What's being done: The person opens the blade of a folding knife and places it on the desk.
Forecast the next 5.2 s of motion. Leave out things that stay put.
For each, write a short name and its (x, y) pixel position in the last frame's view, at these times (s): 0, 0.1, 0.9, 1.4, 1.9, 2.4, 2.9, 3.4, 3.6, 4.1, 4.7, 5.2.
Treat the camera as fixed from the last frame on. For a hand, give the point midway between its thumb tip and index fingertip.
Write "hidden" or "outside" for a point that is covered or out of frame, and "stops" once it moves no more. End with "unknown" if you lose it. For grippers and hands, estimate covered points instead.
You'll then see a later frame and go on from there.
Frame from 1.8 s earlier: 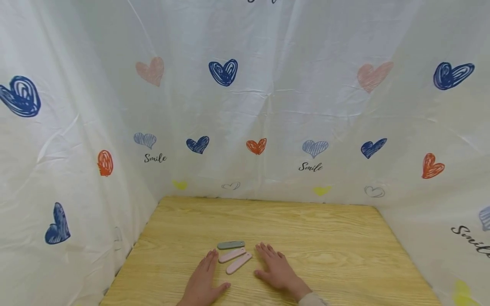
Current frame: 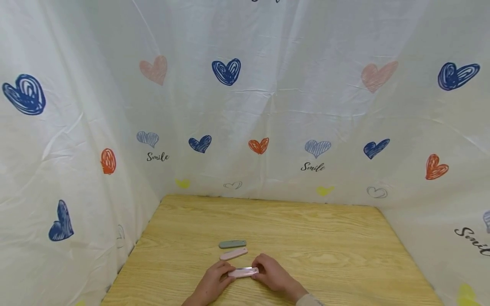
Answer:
pink folding knife: (243, 273) (244, 272) (248, 269) (250, 273) (259, 279) (258, 279) (251, 273) (250, 256) (250, 256) (256, 252) (261, 253) (261, 254)
left hand: (233, 278) (234, 277) (237, 271) (244, 274) (247, 276) (244, 274) (237, 270) (232, 259) (232, 259) (238, 255) stops
right hand: (249, 276) (250, 275) (253, 272) (251, 272) (252, 270) (256, 261) (266, 260) (273, 256) (274, 257) (281, 251) (285, 257) (286, 261)

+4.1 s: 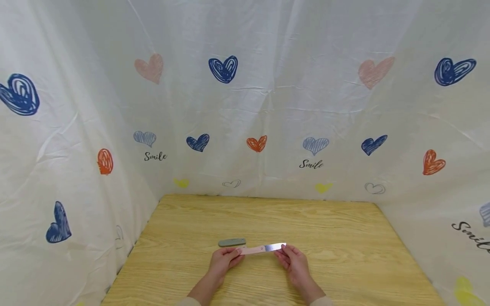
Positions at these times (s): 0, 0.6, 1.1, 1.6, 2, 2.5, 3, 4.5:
left hand: (237, 253) (241, 253) (241, 254) (241, 254) (236, 254) (216, 250) (214, 254) (218, 255)
right hand: (280, 248) (285, 254) (285, 258) (285, 260) (280, 255) (260, 246) (252, 247) (243, 249)

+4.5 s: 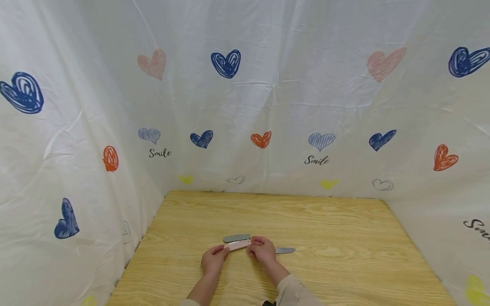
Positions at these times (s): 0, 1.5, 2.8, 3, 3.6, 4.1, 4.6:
pink folding knife: (239, 245) (260, 261) (265, 271) (264, 271) (256, 250) (258, 250) (263, 260)
left hand: (223, 251) (250, 261) (252, 266) (251, 264) (238, 251) (239, 252) (245, 262)
right hand: (248, 245) (256, 259) (257, 259) (260, 255) (282, 248) (286, 250) (292, 259)

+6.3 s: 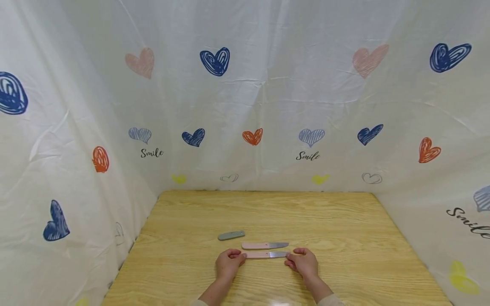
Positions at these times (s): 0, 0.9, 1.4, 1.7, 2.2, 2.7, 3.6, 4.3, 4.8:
gray-green folding knife: (231, 235) (231, 235) (231, 235) (232, 235) (232, 236) (233, 237) (249, 245) (256, 253) (262, 262)
left hand: (241, 257) (216, 242) (210, 238) (214, 239) (217, 241) (218, 239) (239, 246) (248, 255) (250, 262)
right hand: (289, 256) (266, 234) (248, 229) (245, 231) (245, 234) (244, 235) (251, 243) (253, 253) (251, 256)

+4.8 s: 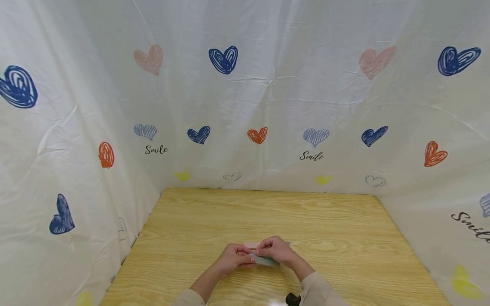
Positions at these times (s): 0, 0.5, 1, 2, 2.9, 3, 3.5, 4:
gray-green folding knife: (264, 261) (264, 257) (267, 265) (256, 235) (260, 258) (260, 261) (261, 265) (262, 265)
left hand: (252, 260) (253, 257) (254, 263) (238, 239) (240, 259) (240, 263) stops
right hand: (253, 255) (256, 248) (256, 251) (282, 232) (286, 262) (287, 265) (289, 270) (290, 271)

